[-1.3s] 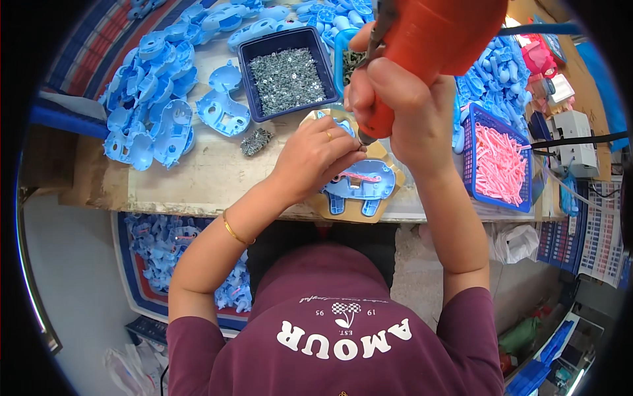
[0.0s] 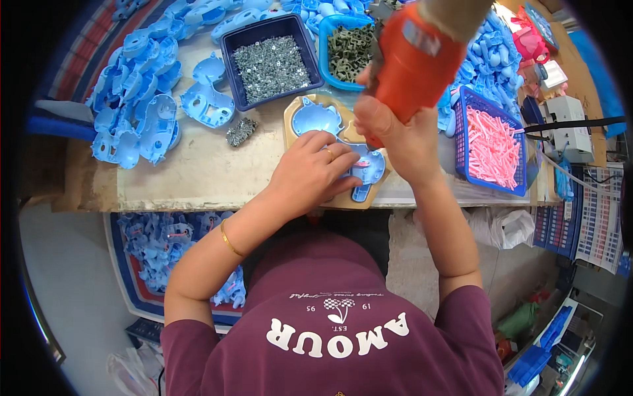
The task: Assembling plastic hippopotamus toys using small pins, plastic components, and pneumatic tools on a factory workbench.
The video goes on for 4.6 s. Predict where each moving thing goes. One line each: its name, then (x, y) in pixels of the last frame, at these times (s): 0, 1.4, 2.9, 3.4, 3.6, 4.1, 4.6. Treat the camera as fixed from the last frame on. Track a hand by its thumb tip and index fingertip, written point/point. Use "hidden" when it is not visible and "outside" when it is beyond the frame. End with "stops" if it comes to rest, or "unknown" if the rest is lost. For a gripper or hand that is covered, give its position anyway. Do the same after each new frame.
orange electric screwdriver: (410, 69) (286, 7) stops
black pneumatic screwdriver: hidden (405, 50) outside stops
small blue leg piece: hidden hidden (382, 135) (355, 160) (342, 165) (321, 174) (324, 183)
small blue leg piece: hidden hidden hidden hidden hidden (403, 100) (362, 181)
left hand: (351, 179)/(349, 163) (336, 195)/(340, 165) (349, 176)/(363, 144) (336, 198)/(346, 179) (329, 202)/(336, 184) (326, 204)/(326, 187) (297, 185)/(303, 169)
right hand: (355, 101)/(361, 80) (363, 40)/outside (386, 153)/(365, 128) (402, 13)/(415, 13) (440, 4)/(441, 11) (420, 116)/(413, 104) (374, 203)/(369, 186)

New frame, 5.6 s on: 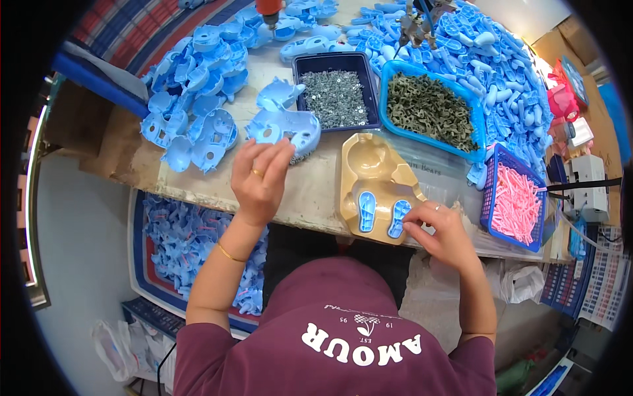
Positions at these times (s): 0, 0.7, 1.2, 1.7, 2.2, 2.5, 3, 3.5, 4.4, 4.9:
blue hippo body shell: (283, 125) (381, 191) (382, 197) (381, 198) (381, 200) (383, 199) (384, 200) (377, 197) stops
pink plastic lever: hidden hidden hidden hidden hidden hidden hidden hidden (399, 201) (388, 208)
small olive plastic clip: hidden hidden hidden hidden hidden hidden (465, 135) (392, 188) (392, 193) (383, 202)
left hand: (285, 155)/(292, 145) (387, 227)/(403, 209) (372, 218)/(378, 177) (373, 221)/(379, 180) (376, 218)/(382, 177) (375, 219)/(380, 177) (383, 207)/(387, 172) (380, 187)/(380, 185) (384, 181)/(381, 187) (381, 191)/(375, 198)
right hand: (408, 227)/(409, 222) (428, 219)/(428, 212) (402, 222)/(407, 186) (399, 224)/(407, 190) (399, 222)/(405, 190) (472, 133)/(474, 126) (464, 133)/(458, 129) (482, 178)/(481, 168) (407, 213)/(415, 204) (394, 220)/(393, 204)

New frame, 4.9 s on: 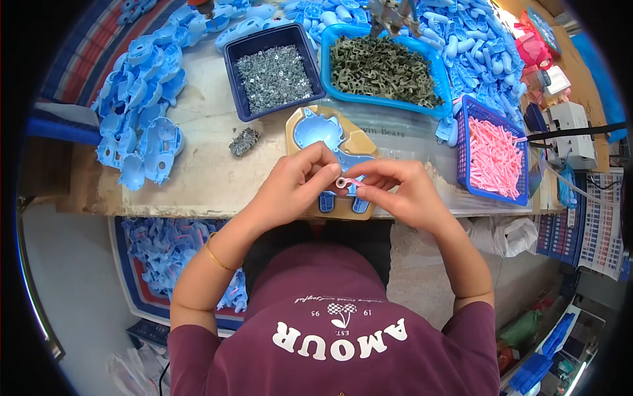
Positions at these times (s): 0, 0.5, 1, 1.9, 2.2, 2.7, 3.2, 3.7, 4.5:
orange electric screwdriver: (202, 5) (202, 5) (202, 5) (202, 5) (252, 13) (330, 9) (379, 32) (407, 55) (429, 101)
blue hippo body shell: (342, 168) (342, 168) (333, 172) (334, 169) (336, 172) (336, 172) (336, 172) (336, 172) (354, 175)
pink plastic lever: (350, 182) (334, 178) (333, 173) (339, 175) stops
small olive plastic clip: (338, 178) (328, 170) hidden hidden (313, 170) (313, 170) (313, 170) hidden hidden
left hand: (335, 166)/(332, 174) (297, 139)/(299, 135) (320, 198)/(328, 179) (318, 193)/(323, 173) (255, 107)/(251, 102) (272, 92)/(268, 86) (329, 152)/(324, 141) (349, 176)/(347, 165) (354, 192)/(356, 175)
right hand: (358, 195)/(353, 178) (342, 181)/(343, 172) (341, 178)/(339, 168) (342, 169)/(338, 146) (162, 17)/outside (247, 35)/(260, 15) (293, 82)/(289, 41) (328, 109)/(319, 65) (371, 129)/(376, 108)

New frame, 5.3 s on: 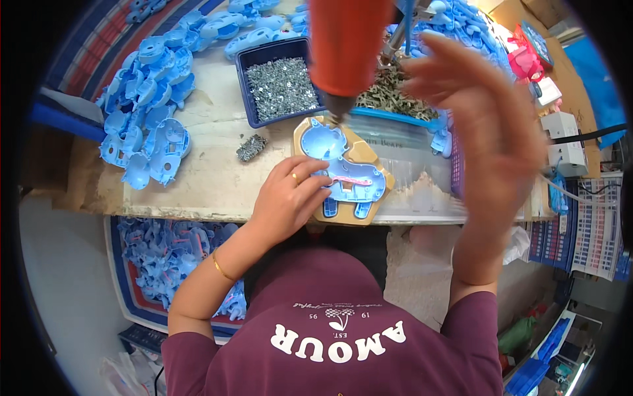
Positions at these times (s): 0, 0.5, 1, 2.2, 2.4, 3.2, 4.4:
black pneumatic screwdriver: hidden (420, 24) (441, 73) (367, 10) stops
small blue leg piece: hidden hidden hidden hidden (464, 94) (346, 182) (331, 203)
left hand: (325, 193)/(325, 180) (322, 206)/(331, 191) (332, 207)/(341, 190) (167, 260)/(155, 228) (243, 222)/(249, 189) (337, 216)/(349, 182) (173, 179)/(165, 168)

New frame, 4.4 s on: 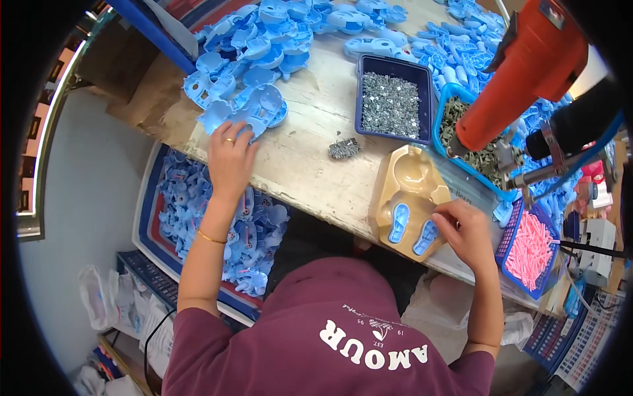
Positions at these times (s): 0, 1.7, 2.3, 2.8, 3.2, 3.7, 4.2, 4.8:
blue hippo body shell: (253, 111) (408, 213) (408, 215) (401, 210) stops
pink plastic lever: hidden hidden hidden hidden hidden hidden (499, 222) (434, 225)
small olive plastic clip: hidden hidden (505, 167) (473, 193) (438, 219) (435, 214) (435, 210) (428, 217)
left hand: (252, 142)/(250, 128) (408, 238)/(430, 208) (426, 222)/(447, 196) (434, 230)/(448, 224) (434, 224)/(436, 215) (430, 219)/(431, 213) (433, 199)/(431, 202) (430, 205)/(426, 211)
right hand: (437, 218)/(441, 212) (467, 210)/(474, 193) (499, 171)/(502, 157) (461, 226)/(455, 216) (519, 223)/(522, 220) (521, 227)/(524, 224) (496, 234)/(500, 225) (438, 234)/(440, 219)

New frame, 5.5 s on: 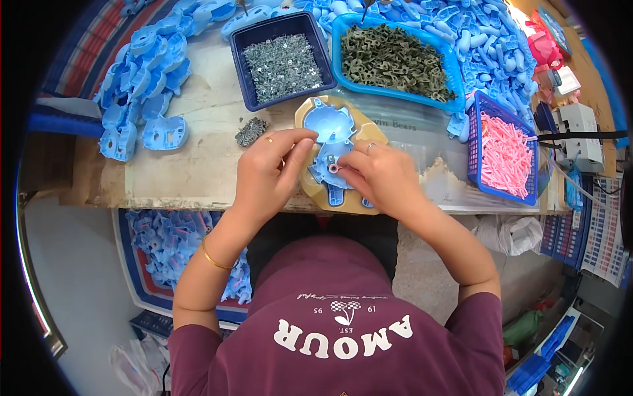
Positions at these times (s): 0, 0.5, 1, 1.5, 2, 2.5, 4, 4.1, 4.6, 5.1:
orange electric screwdriver: (267, 9) (267, 9) (267, 9) (267, 9) outside outside (438, 54) (449, 61) (447, 90) (430, 81)
blue hippo body shell: (334, 160) (341, 164) (351, 163) (356, 166) (356, 166) (356, 166) (356, 166) (356, 166) (367, 168) (369, 167)
pink plastic lever: (338, 169) (340, 166) (356, 166) (364, 167) stops
left hand: (306, 144)/(311, 138) (326, 193)/(335, 172) (329, 196)/(336, 173) (308, 163)/(313, 146) (280, 90)/(269, 86) (280, 78)/(275, 82) (356, 166)/(349, 155) (361, 170)/(355, 154) (360, 186)/(356, 169) (362, 184)/(358, 166)
right hand: (342, 171)/(346, 164) (347, 172)/(346, 165) (376, 174)/(380, 167) (300, 64)/(310, 19) outside outside (361, 85)/(342, 66) (363, 108)/(356, 79) (382, 118)/(388, 110) (370, 115)/(373, 89)

